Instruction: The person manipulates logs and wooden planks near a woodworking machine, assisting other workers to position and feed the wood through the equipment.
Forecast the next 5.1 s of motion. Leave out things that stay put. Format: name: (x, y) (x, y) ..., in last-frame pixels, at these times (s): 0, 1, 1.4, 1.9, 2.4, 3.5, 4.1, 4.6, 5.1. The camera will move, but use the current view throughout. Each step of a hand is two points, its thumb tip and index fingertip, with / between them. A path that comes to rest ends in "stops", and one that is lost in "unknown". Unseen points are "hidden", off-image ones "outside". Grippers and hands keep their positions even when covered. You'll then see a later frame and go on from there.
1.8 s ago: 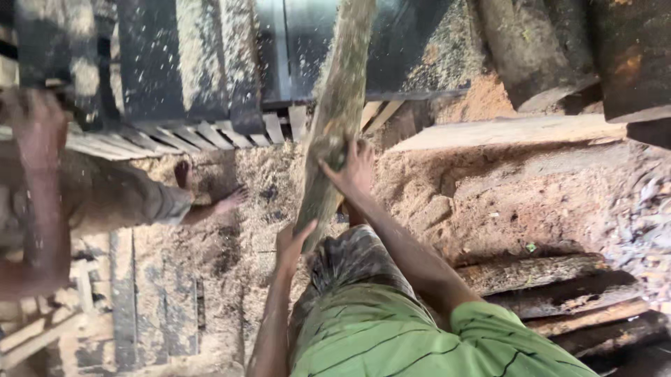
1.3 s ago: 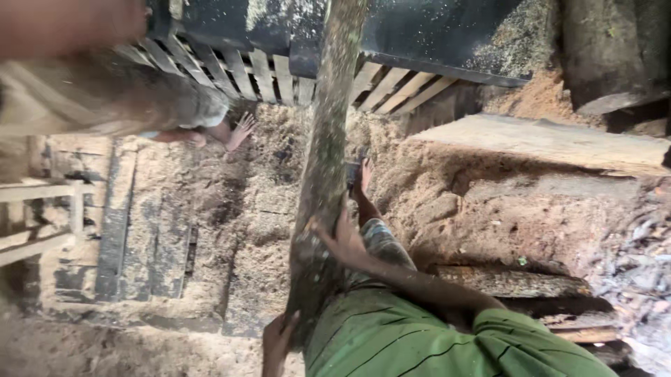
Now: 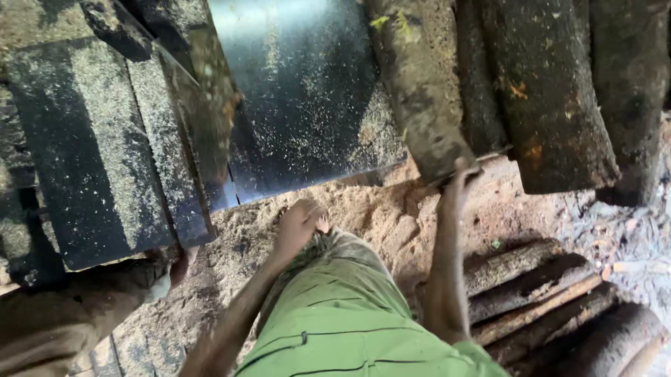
log with green sprouts: (417, 79) (315, 75) (237, 105) (247, 180) (241, 283) (246, 282) (262, 230) (233, 150) (163, 76)
left hand: (319, 213)/(316, 206) (320, 165)/(342, 181) (270, 178)/(298, 173) (306, 295)/(300, 269) outside/(304, 351) (321, 372)/(313, 344) (335, 312)/(325, 290) (310, 230)/(303, 218) (275, 159)/(263, 152)
right hand: (458, 161)/(475, 165) (358, 169)/(380, 160) (286, 184)/(321, 164) (294, 262)/(313, 219) (274, 371)/(312, 305) (303, 366)/(333, 304) (315, 305)/(343, 248) (293, 219)/(315, 173) (244, 142)/(259, 101)

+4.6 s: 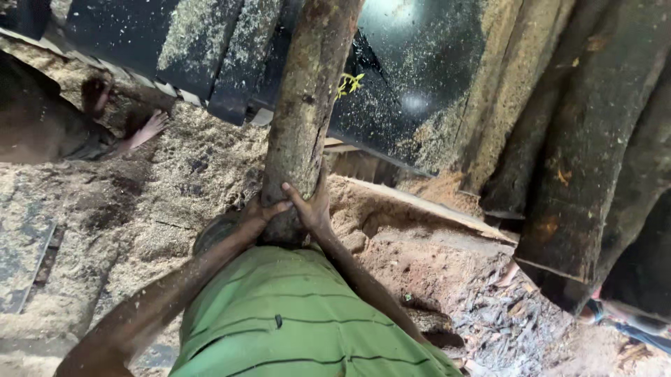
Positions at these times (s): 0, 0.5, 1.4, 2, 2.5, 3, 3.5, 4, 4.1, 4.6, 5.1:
log with green sprouts: (309, 105) (318, 38) (334, 19) outside (396, 143) stops
half-round wood slab: hidden hidden hidden hidden hidden (382, 141) (316, 184) (226, 213) (224, 209) (273, 103) (322, 38)
left hand: (286, 205)/(280, 188) (311, 130)/(298, 113) (346, 28)/(313, 16) (273, 132)/(259, 129) (190, 208)/(183, 203) (236, 247)/(234, 233) (201, 287)/(205, 273) (165, 349)/(170, 337) (165, 336)/(165, 320) (217, 226)/(221, 229) (282, 115)/(274, 128)
right hand: (284, 187)/(322, 165) (302, 97)/(334, 76) (352, 15)/(361, 13) outside (409, 145)/(434, 150) (366, 170)/(384, 161) (281, 233)/(282, 231) (184, 319)/(221, 286) (190, 295)/(226, 269) (243, 181)/(270, 168) (313, 71)/(330, 61)

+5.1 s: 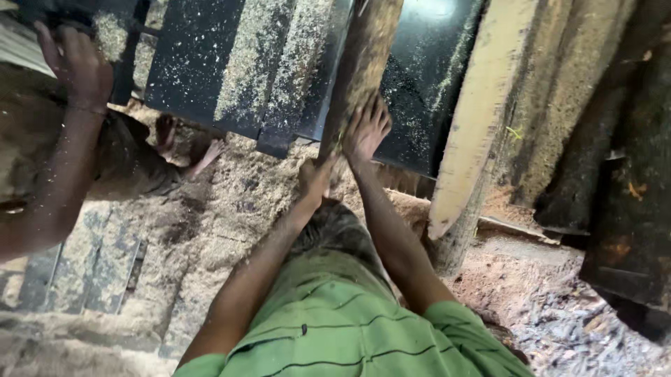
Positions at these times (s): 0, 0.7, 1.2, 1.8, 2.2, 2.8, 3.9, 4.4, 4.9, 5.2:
log with green sprouts: (480, 120) (480, 120) (480, 120) (480, 120) (480, 120) (480, 120) (334, 212) (302, 245) (301, 232) (305, 222)
half-round wood slab: (362, 73) (381, 85) (394, 92) (287, 212) (285, 166) (308, 108) hidden hidden hidden hidden
left hand: (334, 157)/(329, 169) (256, 236)/(266, 246) (267, 246)/(265, 247) (230, 351)/(238, 345) (253, 262)/(261, 263) (281, 162)/(262, 173) (277, 342)/(282, 319) outside/(252, 362) (254, 364)/(252, 337) (263, 355)/(254, 322)
right hand: (358, 111)/(374, 94) (389, 2)/outside (390, 82)/(429, 69) (254, 299)/(287, 264) (272, 186)/(304, 161) (480, 229)/(477, 235) (312, 308)/(328, 290) (272, 348)/(301, 318) (278, 320)/(307, 296) (282, 308)/(311, 285)

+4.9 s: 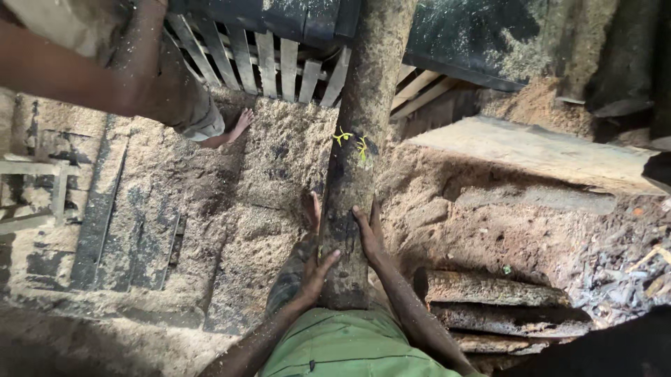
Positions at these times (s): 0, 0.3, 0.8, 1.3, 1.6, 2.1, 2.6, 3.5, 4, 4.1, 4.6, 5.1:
log with green sprouts: (360, 141) (365, 128) (379, 95) (399, 30) outside outside outside outside (450, 118) (432, 153) (368, 217) (328, 202)
left hand: (335, 253)/(323, 238) (346, 240)/(327, 221) (371, 200)/(335, 179) (398, 124)/(358, 112) (416, 81)/(365, 66) outside (397, 64)/(382, 66) (305, 202)/(300, 195) (377, 226)/(372, 210) (393, 228)/(383, 205) (332, 303)/(322, 268) (314, 300)/(304, 275)
right hand: (356, 208)/(376, 194) (361, 195)/(381, 183) (379, 154)/(398, 144) (405, 86)/(418, 84) (428, 27)/(431, 27) outside outside (408, 102)/(406, 84) (439, 168)/(485, 125) (414, 209)/(452, 176) (399, 173)/(418, 158) (345, 172)/(361, 153)

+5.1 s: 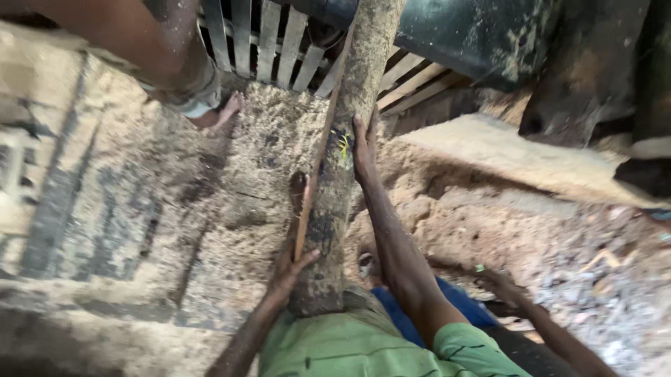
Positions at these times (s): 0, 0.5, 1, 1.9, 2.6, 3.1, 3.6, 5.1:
log with green sprouts: (344, 147) (356, 108) (375, 72) outside outside hidden hidden hidden
timber with pale sawn face: hidden hidden hidden hidden hidden hidden outside (326, 281)
left hand: (317, 255)/(301, 233) (326, 224)/(308, 207) (348, 181)/(328, 167) (368, 34)/(358, 17) outside (357, 12)/(354, 6) (300, 175)/(293, 178) (309, 369)/(305, 344)
right hand: (360, 121)/(375, 107) (374, 84)/(391, 71) (398, 51)/(403, 56) (382, 13)/(408, 22) outside/(484, 0) outside/(473, 8) (532, 19)/(553, 15) (326, 349)/(338, 324)

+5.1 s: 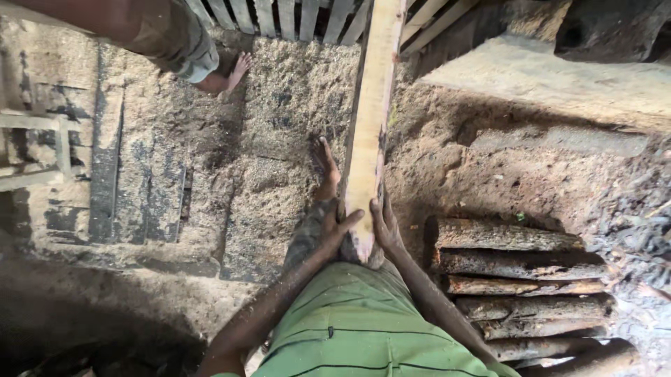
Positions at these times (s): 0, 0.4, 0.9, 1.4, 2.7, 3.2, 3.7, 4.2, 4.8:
timber with pale sawn face: (372, 115) (402, 73) outside outside outside outside stops
left hand: (360, 215)/(353, 201) (387, 166)/(376, 158) (425, 99)/(406, 95) outside/(437, 10) outside (384, 22)/(368, 19) (327, 77)/(321, 70) (323, 106)/(317, 102) (329, 139)/(325, 144)
right hand: (375, 203)/(385, 187) (403, 155)/(413, 143) (441, 88)/(441, 80) outside outside outside outside (523, 19)/outside (461, 57)/(494, 32)

